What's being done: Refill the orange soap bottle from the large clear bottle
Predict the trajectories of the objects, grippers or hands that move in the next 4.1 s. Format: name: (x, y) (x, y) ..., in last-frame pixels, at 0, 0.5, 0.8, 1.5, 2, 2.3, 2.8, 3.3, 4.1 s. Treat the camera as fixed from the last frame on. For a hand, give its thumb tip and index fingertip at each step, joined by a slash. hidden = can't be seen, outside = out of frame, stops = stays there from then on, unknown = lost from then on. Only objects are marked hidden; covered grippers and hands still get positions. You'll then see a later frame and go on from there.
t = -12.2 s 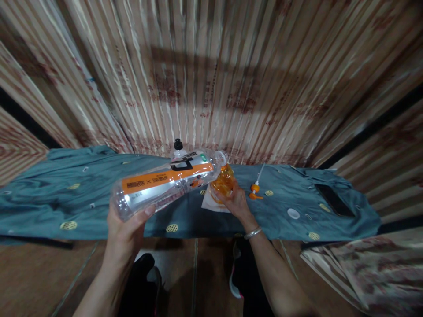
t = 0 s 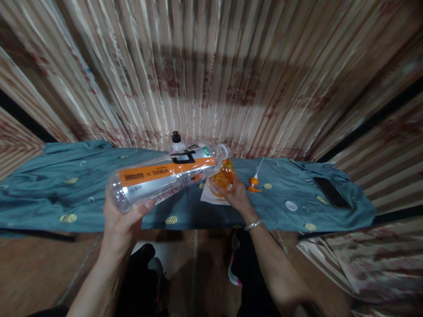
left hand: (154, 196)/(133, 171) (153, 198)/(132, 170) (153, 197)/(133, 171) (154, 198)/(133, 171) (157, 196)/(136, 172) (158, 196)/(139, 172) (158, 194)/(142, 170) (160, 193)/(146, 168) (155, 192)/(148, 172)

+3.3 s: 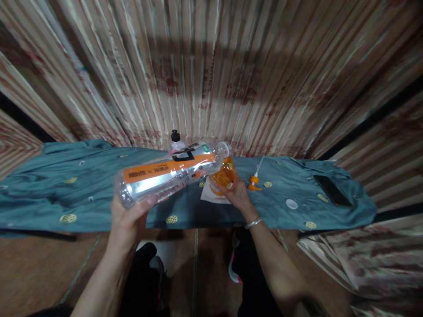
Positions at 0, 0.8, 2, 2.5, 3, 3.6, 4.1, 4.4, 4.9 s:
large clear bottle with orange label: (170, 173) (171, 175) (178, 173) (180, 174) (179, 177) (176, 180) stops
left hand: (159, 193)/(145, 168) (155, 192)/(148, 172) (164, 188)/(154, 172) (168, 188)/(161, 176) (165, 191)/(159, 180) (170, 203)/(157, 182) (170, 203)/(150, 173) (170, 205)/(151, 176) (170, 205)/(154, 182)

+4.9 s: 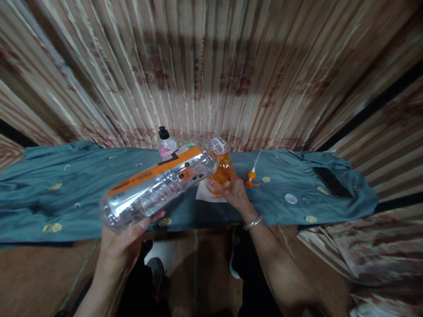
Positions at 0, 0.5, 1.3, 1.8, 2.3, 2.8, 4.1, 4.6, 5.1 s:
large clear bottle with orange label: (162, 184) (161, 184) (158, 186) (155, 186) stops
left hand: (156, 211)/(139, 185) (152, 215)/(138, 190) (154, 219)/(142, 194) (153, 216)/(134, 190) (153, 217)/(135, 195) (152, 216)/(137, 200) (160, 217)/(136, 204) (158, 216)/(141, 203) (160, 214)/(138, 200)

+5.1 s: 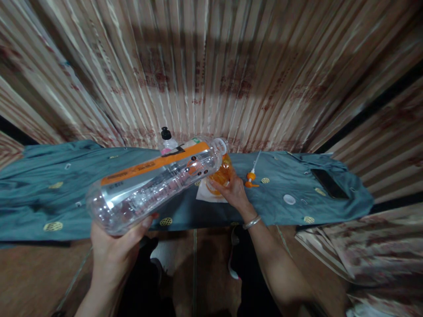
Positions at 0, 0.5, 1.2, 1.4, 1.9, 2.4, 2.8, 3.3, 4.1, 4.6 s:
left hand: (163, 213)/(141, 198) (163, 212)/(143, 198) (161, 214)/(134, 204) (162, 213)/(139, 204) (161, 211)/(139, 200) (160, 208)/(142, 195) (161, 209)/(140, 191) (163, 210)/(139, 199) (163, 211)/(139, 194) (161, 211)/(141, 192)

